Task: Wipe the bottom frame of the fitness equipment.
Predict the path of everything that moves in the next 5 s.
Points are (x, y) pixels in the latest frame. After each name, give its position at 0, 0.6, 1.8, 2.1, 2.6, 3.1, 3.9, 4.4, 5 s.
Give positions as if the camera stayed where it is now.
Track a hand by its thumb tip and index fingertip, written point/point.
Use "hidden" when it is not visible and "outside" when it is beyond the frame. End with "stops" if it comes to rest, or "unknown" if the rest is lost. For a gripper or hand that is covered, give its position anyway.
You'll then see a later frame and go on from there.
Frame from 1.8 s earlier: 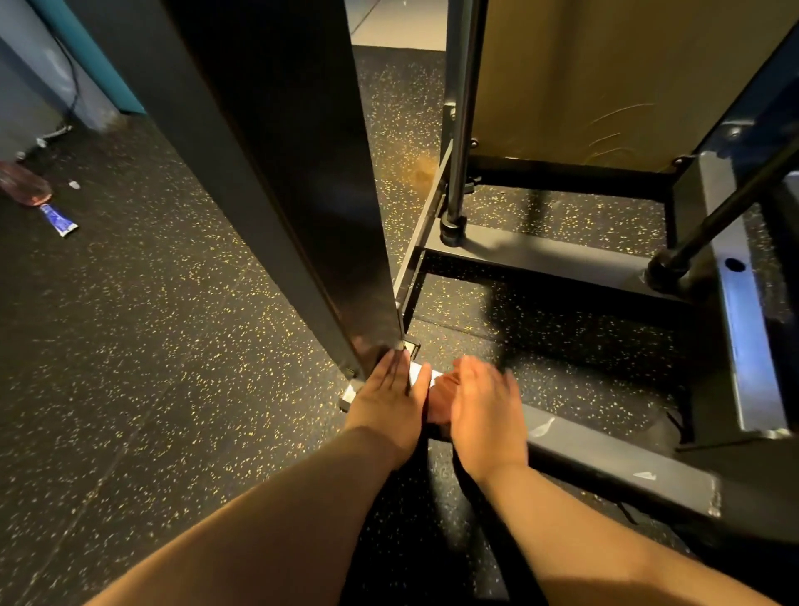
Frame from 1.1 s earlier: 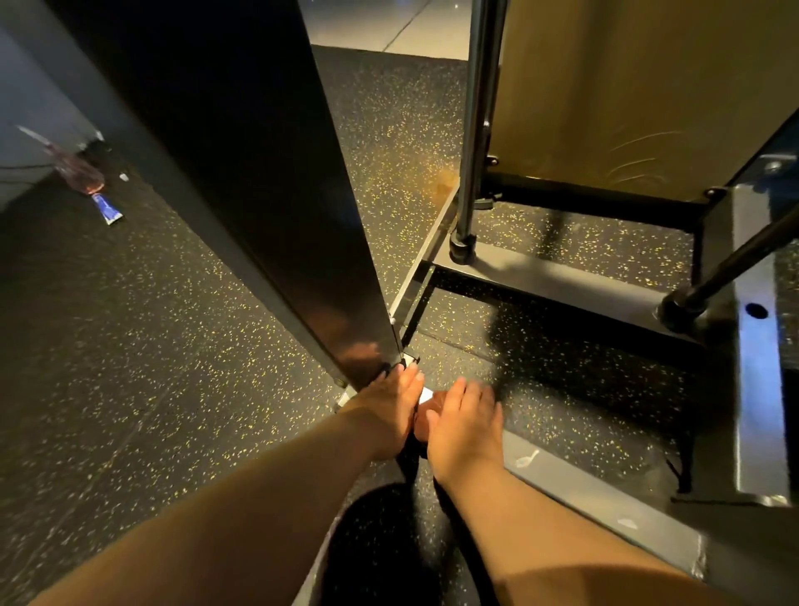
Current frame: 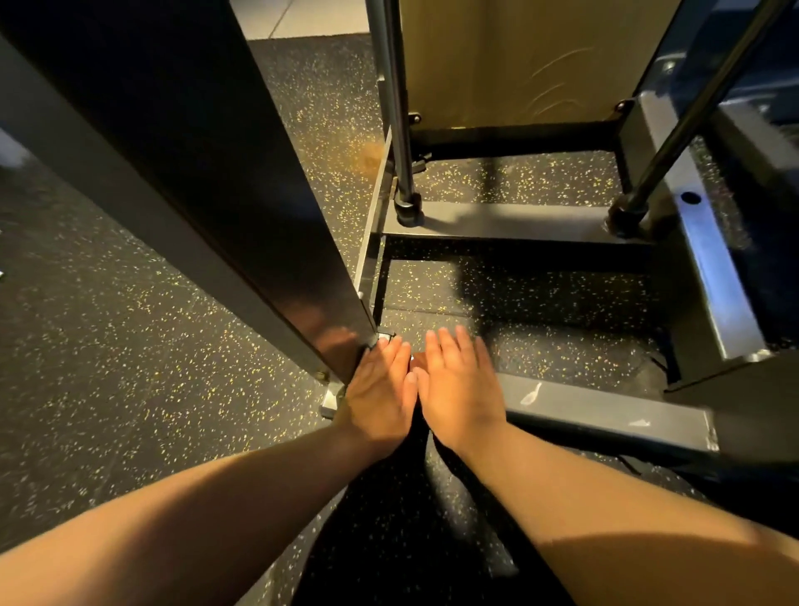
reddish-brown cleaning cloth: (422, 365) (439, 368) (545, 387) (517, 394) (533, 401) (532, 403) (517, 378) (523, 373) (570, 386)
left hand: (415, 369)/(402, 344) (420, 359)/(405, 338) (445, 374)/(429, 336) (463, 380)/(452, 339) (469, 377)/(455, 338) (469, 375)/(455, 338) (470, 376)/(454, 337) (470, 376)/(455, 337) (483, 382)/(471, 337)
right hand: (421, 366)/(434, 340) (433, 371)/(445, 345) (555, 382)/(573, 352) (523, 383)/(527, 344) (543, 380)/(549, 349) (542, 378)/(547, 352) (510, 394)/(505, 372) (518, 397)/(517, 376) (565, 402)/(571, 385)

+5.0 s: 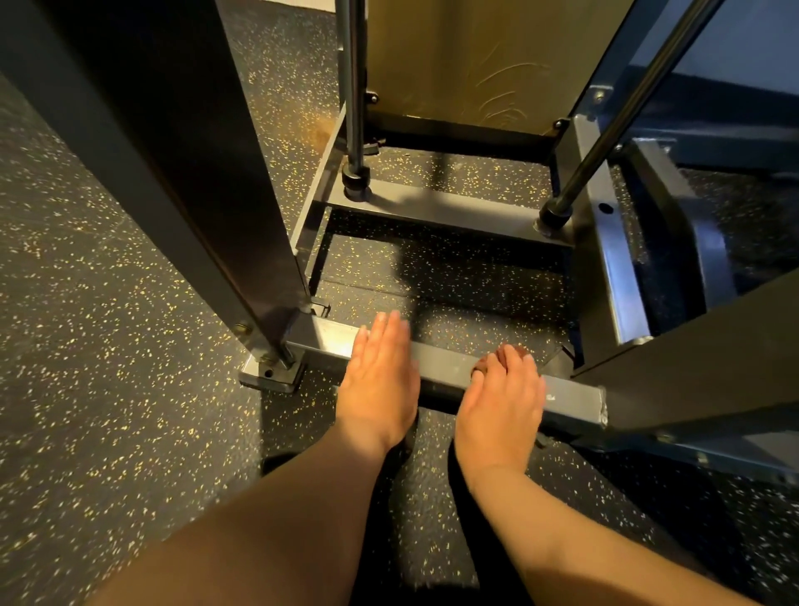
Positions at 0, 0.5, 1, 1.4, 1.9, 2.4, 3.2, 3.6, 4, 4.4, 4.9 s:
reddish-brown cleaning cloth: (489, 365) (482, 357) (483, 357) (440, 349) (460, 352) (455, 368) (506, 363) (488, 361) (408, 350) (423, 350) (477, 358)
left hand: (410, 355)/(402, 311) (423, 359)/(421, 319) (409, 347)/(404, 309) (398, 343)/(394, 307) (400, 343)/(392, 312) (402, 345)/(384, 308) (404, 346)/(384, 310) (383, 350)/(379, 311) (358, 344)/(352, 307) (372, 342)/(351, 306) (426, 355)/(399, 318)
right hand: (484, 378)/(491, 365) (467, 376)/(474, 356) (467, 370)/(472, 365) (437, 375)/(438, 362) (449, 361)/(463, 332) (450, 378)/(454, 344) (496, 375)/(503, 350) (466, 376)/(478, 347) (402, 380)/(404, 344) (410, 369)/(416, 334) (465, 374)/(474, 341)

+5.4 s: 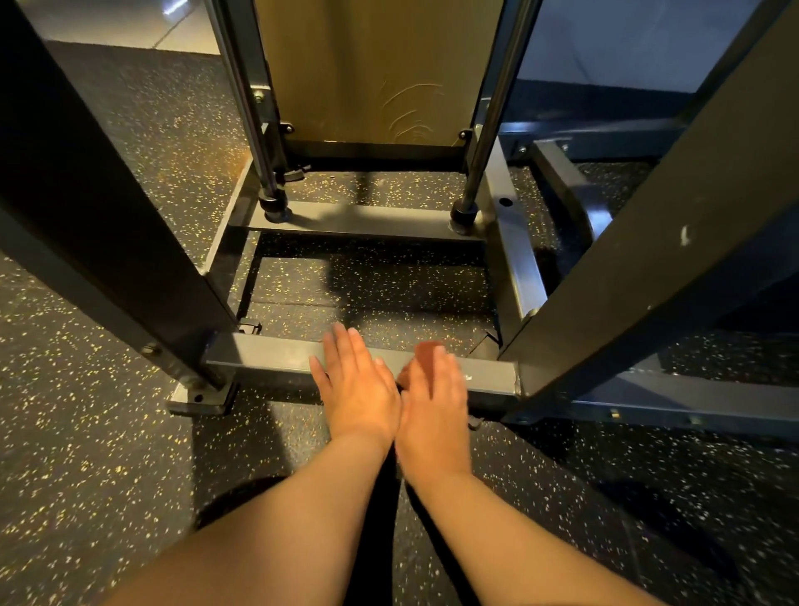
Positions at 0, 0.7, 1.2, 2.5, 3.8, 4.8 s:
reddish-brown cleaning cloth: (422, 362) (468, 350) (477, 358) (454, 359) (417, 364) (397, 353)
left hand: (370, 356)/(344, 325) (375, 359)/(349, 327) (377, 359)/(349, 329) (381, 362)/(354, 329) (405, 351)/(401, 328) (397, 360)/(391, 343)
right hand: (407, 391)/(420, 357) (468, 366)/(475, 344) (472, 385)/(485, 352) (455, 384)/(461, 346) (426, 381)/(420, 331) (418, 363)/(434, 331)

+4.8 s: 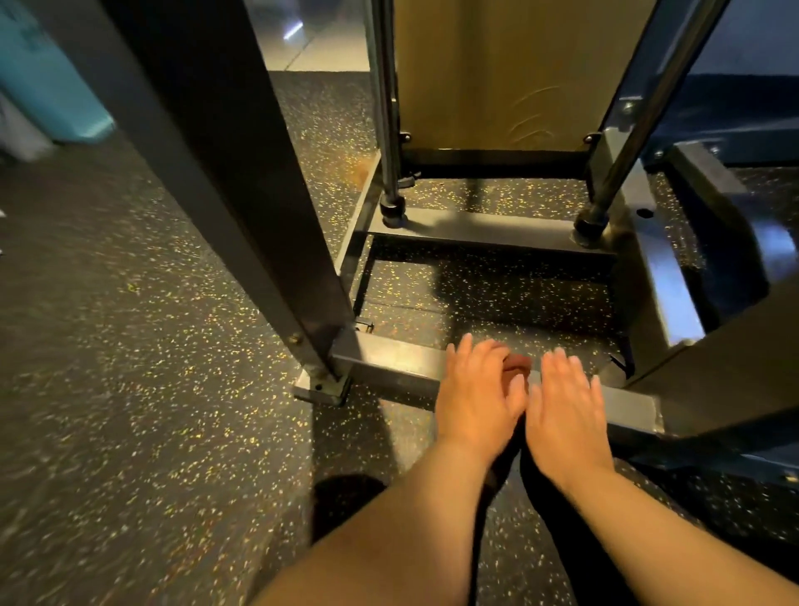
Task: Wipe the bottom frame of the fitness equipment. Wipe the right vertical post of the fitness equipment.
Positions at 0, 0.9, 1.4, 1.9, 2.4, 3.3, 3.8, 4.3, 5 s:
reddish-brown cleaning cloth: (514, 369) (540, 374) (658, 369) (767, 315) outside outside outside outside outside
left hand: (516, 377)/(505, 357) (536, 386)/(537, 371) (645, 372)/(664, 357) (736, 276)/(747, 260) outside outside unknown
right hand: (537, 382)/(553, 350) (648, 452)/(632, 400) outside/(739, 378) outside outside unknown

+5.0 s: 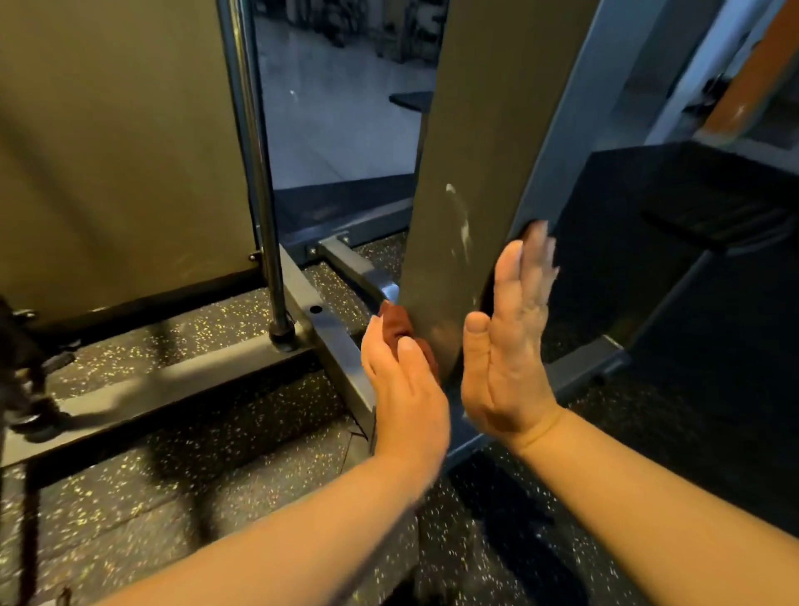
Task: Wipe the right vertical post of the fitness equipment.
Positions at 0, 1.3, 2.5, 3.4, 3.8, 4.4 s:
reddish-brown cleaning cloth: (406, 339) (450, 258) (449, 226) (449, 249) (452, 212) (428, 291)
left hand: (402, 331)/(382, 301) (451, 265)/(435, 196) (453, 241)/(426, 180) (451, 282)/(438, 221) (452, 236)/(440, 174) (441, 315)/(418, 257)
right hand: (481, 301)/(529, 233) (522, 220)/(591, 115) (516, 212)/(567, 127) (511, 247)/(555, 158) (507, 247)/(559, 158) (500, 267)/(535, 185)

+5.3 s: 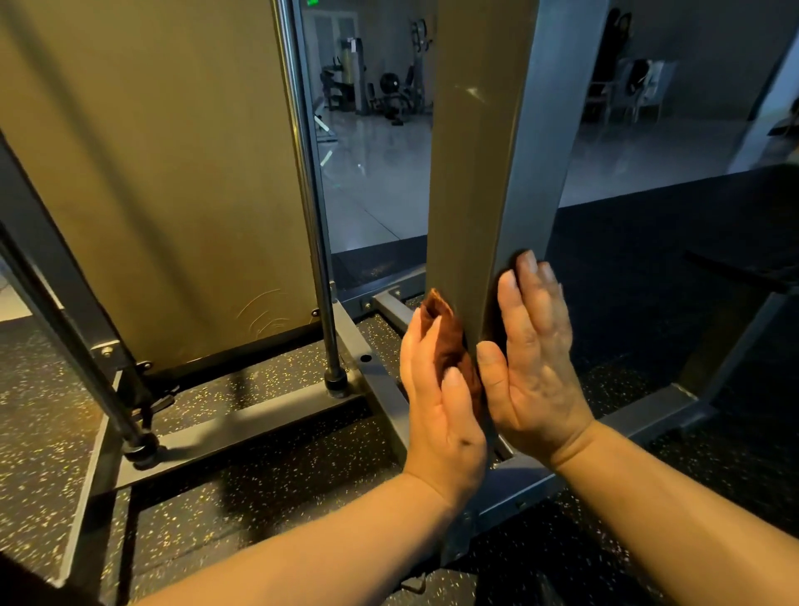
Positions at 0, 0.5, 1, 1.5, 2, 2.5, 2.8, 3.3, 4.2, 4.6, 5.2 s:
reddish-brown cleaning cloth: (449, 345) (450, 348) (448, 312) (436, 279) (419, 370) (476, 265) (530, 214) (517, 202) (480, 321) (530, 404) (396, 389)
left hand: (453, 366)/(437, 311) (458, 367)/(443, 306) (453, 330)/(440, 288) (435, 282)/(432, 252) (417, 360)/(419, 351) (479, 300)/(453, 235) (523, 260)/(501, 152) (488, 249)/(477, 169) (472, 314)/(468, 254) (505, 347)/(499, 341) (395, 349)/(399, 309)
right hand: (484, 336)/(513, 264) (489, 309)/(516, 234) (483, 308)/(510, 233) (491, 305)/(509, 233) (510, 306)/(513, 238) (503, 323)/(526, 237) (479, 305)/(583, 185) (520, 251)/(556, 160) (505, 340)/(497, 291) (511, 300)/(489, 300) (436, 368)/(426, 375)

